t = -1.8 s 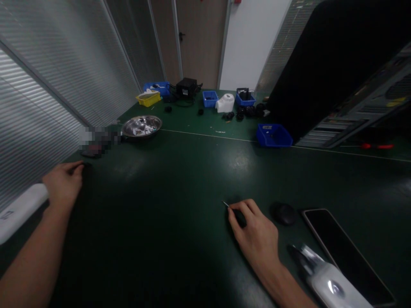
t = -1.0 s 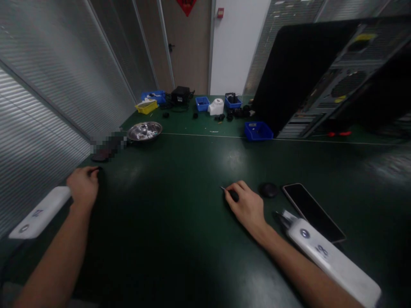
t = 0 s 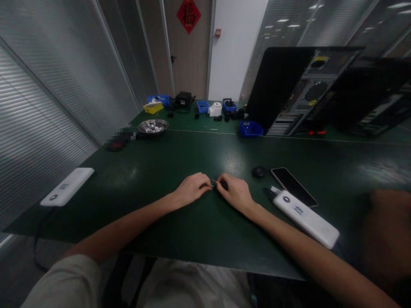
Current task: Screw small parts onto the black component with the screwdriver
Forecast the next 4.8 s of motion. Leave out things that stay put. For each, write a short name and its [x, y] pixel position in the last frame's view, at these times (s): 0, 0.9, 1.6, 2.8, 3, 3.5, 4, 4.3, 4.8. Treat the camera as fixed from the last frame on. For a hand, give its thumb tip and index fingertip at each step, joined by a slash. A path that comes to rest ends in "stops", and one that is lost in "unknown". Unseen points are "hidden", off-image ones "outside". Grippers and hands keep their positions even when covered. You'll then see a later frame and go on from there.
small black component: [210, 185] [206, 185] [209, 186] [133, 155] [120, 156] stops
left hand: [209, 186]/[208, 186] [207, 187]/[211, 185] [208, 189]/[215, 184] [137, 158]/[139, 154] [121, 158]/[122, 156] [119, 157]/[121, 155] [120, 159]/[122, 157] stops

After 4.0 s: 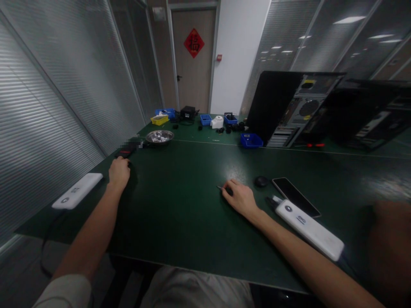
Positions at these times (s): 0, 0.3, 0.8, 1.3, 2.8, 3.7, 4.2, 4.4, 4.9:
small black component: [128, 164] [128, 164] [128, 164] [212, 187] [214, 188] [200, 177] [125, 164] stops
left hand: [128, 165]/[130, 163] [128, 164]/[129, 163] [129, 164]/[128, 165] [210, 187]/[210, 187] [213, 193]/[222, 185] [196, 180]/[202, 176] [126, 165]/[126, 162] [124, 164]/[124, 160] [123, 165]/[124, 163]

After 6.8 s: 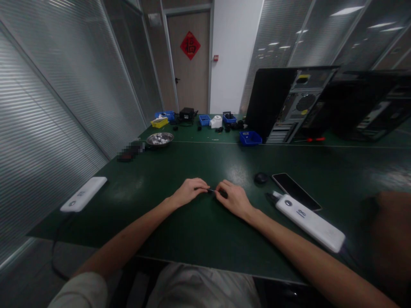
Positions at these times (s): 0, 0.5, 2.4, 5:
small black component: [209, 190] [211, 191] [124, 167] [123, 169]
left hand: [207, 191]/[212, 190] [208, 192]/[214, 189] [124, 168]/[125, 165] [121, 170]/[124, 167]

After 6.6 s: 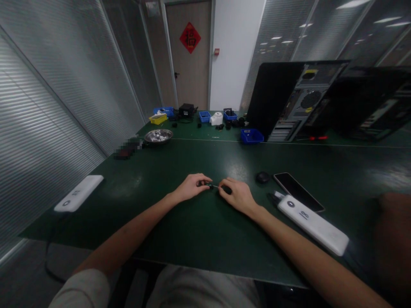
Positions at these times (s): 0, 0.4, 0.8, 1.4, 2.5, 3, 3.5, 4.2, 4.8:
black-handled screwdriver: [225, 188] [224, 189] [223, 191] [226, 187] [229, 165] hidden hidden [218, 173] [218, 186]
small black component: [210, 187] [209, 187] [211, 189] [211, 190] [159, 161] [129, 162] [130, 162] [170, 166] [204, 186]
left hand: [209, 188]/[212, 183] [209, 188]/[212, 186] [210, 191]/[215, 189] [211, 193]/[221, 185] [161, 164]/[164, 161] [130, 164]/[131, 160] [130, 165]/[131, 162] [170, 168]/[171, 167] [202, 187]/[205, 182]
right hand: [220, 189]/[220, 189] [220, 190]/[219, 190] [218, 191]/[217, 191] [220, 188]/[221, 187] [225, 167]/[230, 164] unknown

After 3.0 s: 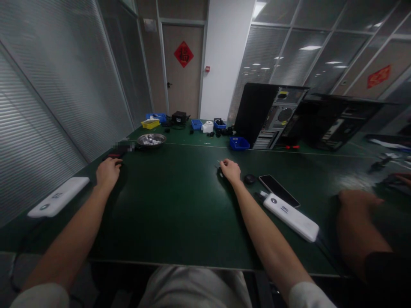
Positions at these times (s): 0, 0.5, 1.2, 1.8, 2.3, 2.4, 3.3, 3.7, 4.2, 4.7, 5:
black-handled screwdriver: hidden hidden [211, 175] [211, 186] [209, 189] [209, 189] [208, 189] [211, 186] [213, 183] stops
small black component: [120, 163] [121, 163] [165, 167] [197, 186] [198, 187] [198, 187] [199, 189] [199, 186] [203, 189] [134, 162] [134, 161]
left hand: [122, 165]/[122, 162] [121, 166]/[122, 164] [165, 169]/[166, 168] [196, 187]/[199, 183] [197, 189]/[201, 188] [197, 189]/[201, 188] [199, 191]/[204, 190] [198, 190]/[207, 184] [201, 192]/[206, 190] [140, 164]/[141, 161] [135, 162]/[136, 159]

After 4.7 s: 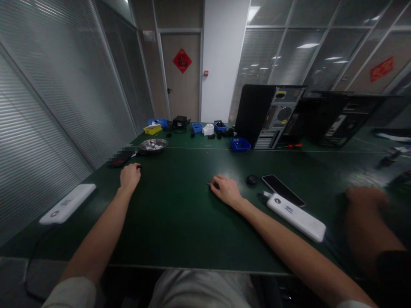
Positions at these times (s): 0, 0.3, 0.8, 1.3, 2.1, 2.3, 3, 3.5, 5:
small black component: [139, 167] [138, 166] [138, 166] [138, 166] [150, 164] [203, 186] stops
left hand: [144, 169]/[145, 166] [140, 167]/[140, 165] [139, 167]/[139, 166] [138, 168]/[138, 167] [151, 165]/[152, 165] [198, 185]/[199, 185] [203, 192]/[202, 191] stops

